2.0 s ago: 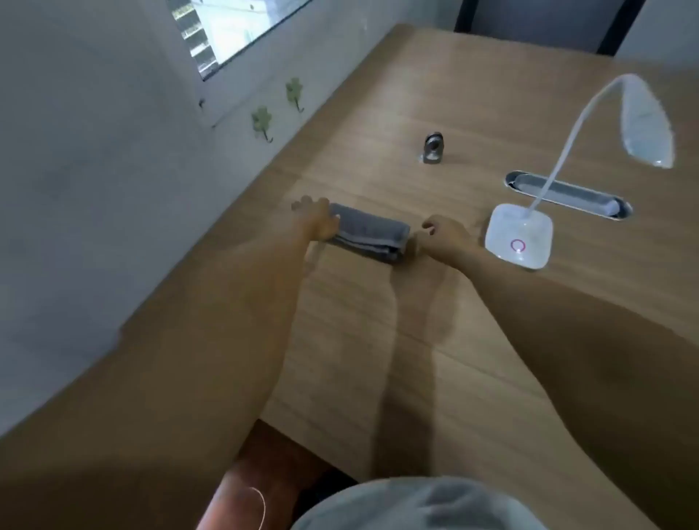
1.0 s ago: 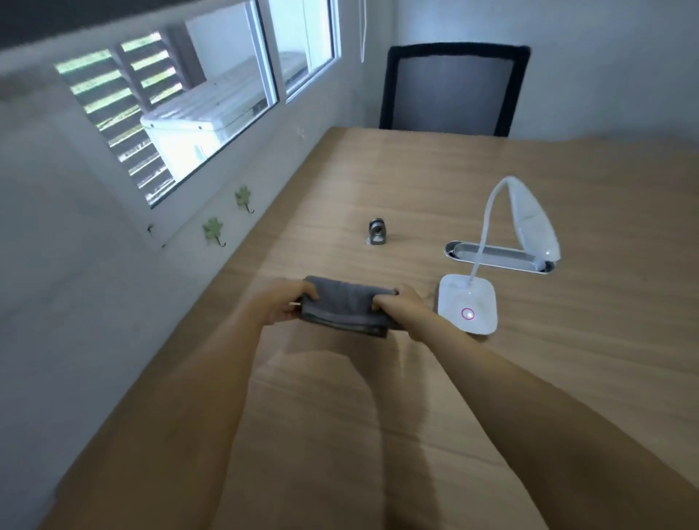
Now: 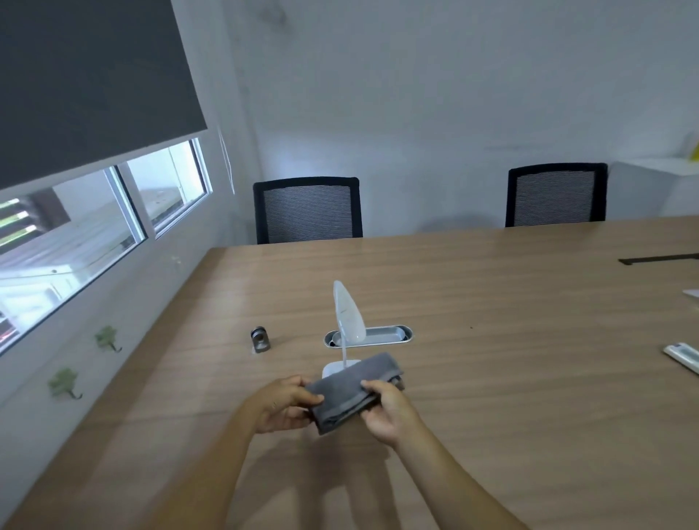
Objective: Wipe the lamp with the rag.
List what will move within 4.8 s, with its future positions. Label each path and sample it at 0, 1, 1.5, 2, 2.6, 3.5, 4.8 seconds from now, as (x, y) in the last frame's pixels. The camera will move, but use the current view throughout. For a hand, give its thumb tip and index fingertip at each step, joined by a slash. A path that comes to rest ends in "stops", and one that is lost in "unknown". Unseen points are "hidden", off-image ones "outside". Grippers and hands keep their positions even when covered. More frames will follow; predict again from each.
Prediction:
folded gray rag: (352, 392) (340, 308) (363, 293) (383, 350) (386, 355) (365, 368) (332, 407)
left hand: (324, 406)/(316, 394) (343, 281)/(347, 281) (345, 286)/(349, 286) (351, 283)/(349, 285) (349, 283)/(348, 283) stops
right hand: (357, 389)/(355, 380) (373, 309)/(345, 301) (401, 296)/(370, 281) (419, 343)/(390, 335) (418, 348)/(391, 342) (384, 381)/(370, 368) (343, 416)/(334, 413)

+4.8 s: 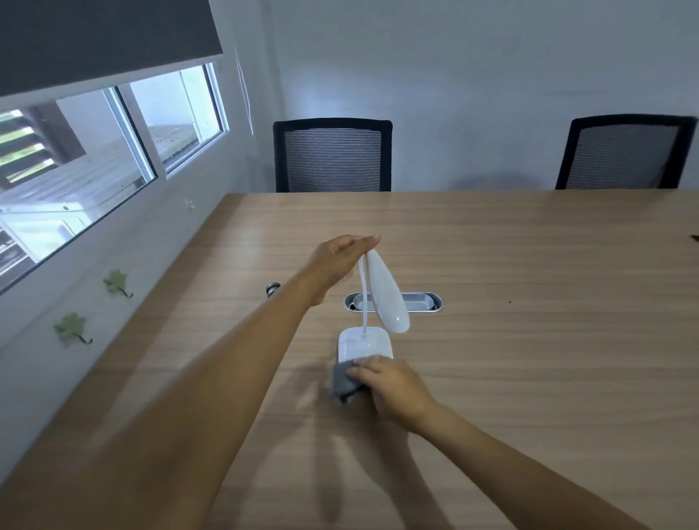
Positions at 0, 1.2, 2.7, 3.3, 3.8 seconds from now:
folded gray rag: (352, 379) (361, 347) (379, 358) (415, 350) (403, 348)
right hand: (364, 392)/(353, 386) (353, 366)/(355, 361) (389, 347)/(388, 349) (421, 337)/(415, 337) (401, 318)/(398, 324)

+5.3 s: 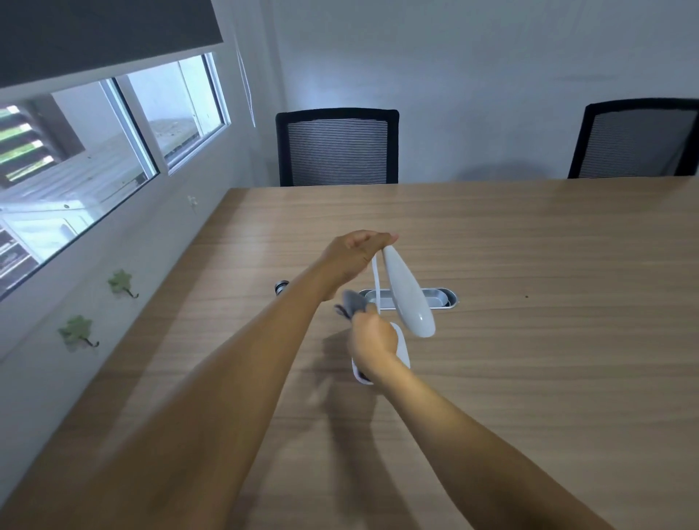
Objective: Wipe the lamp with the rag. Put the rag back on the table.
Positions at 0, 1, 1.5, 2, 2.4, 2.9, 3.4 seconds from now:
folded gray rag: (354, 306) (379, 349) (406, 385) (396, 401) (326, 391) (209, 419) (225, 428)
left hand: (403, 236)/(397, 244) (402, 240)/(398, 243) (367, 220)/(373, 235) (356, 416)/(360, 376) (288, 381)/(290, 373) (160, 407)/(161, 409) (189, 414)/(168, 404)
right hand: (360, 325)/(359, 322) (388, 349)/(386, 351) (426, 374)/(400, 378) (413, 387)/(391, 394) (352, 413)/(348, 395) (247, 415)/(253, 406) (295, 404)/(295, 389)

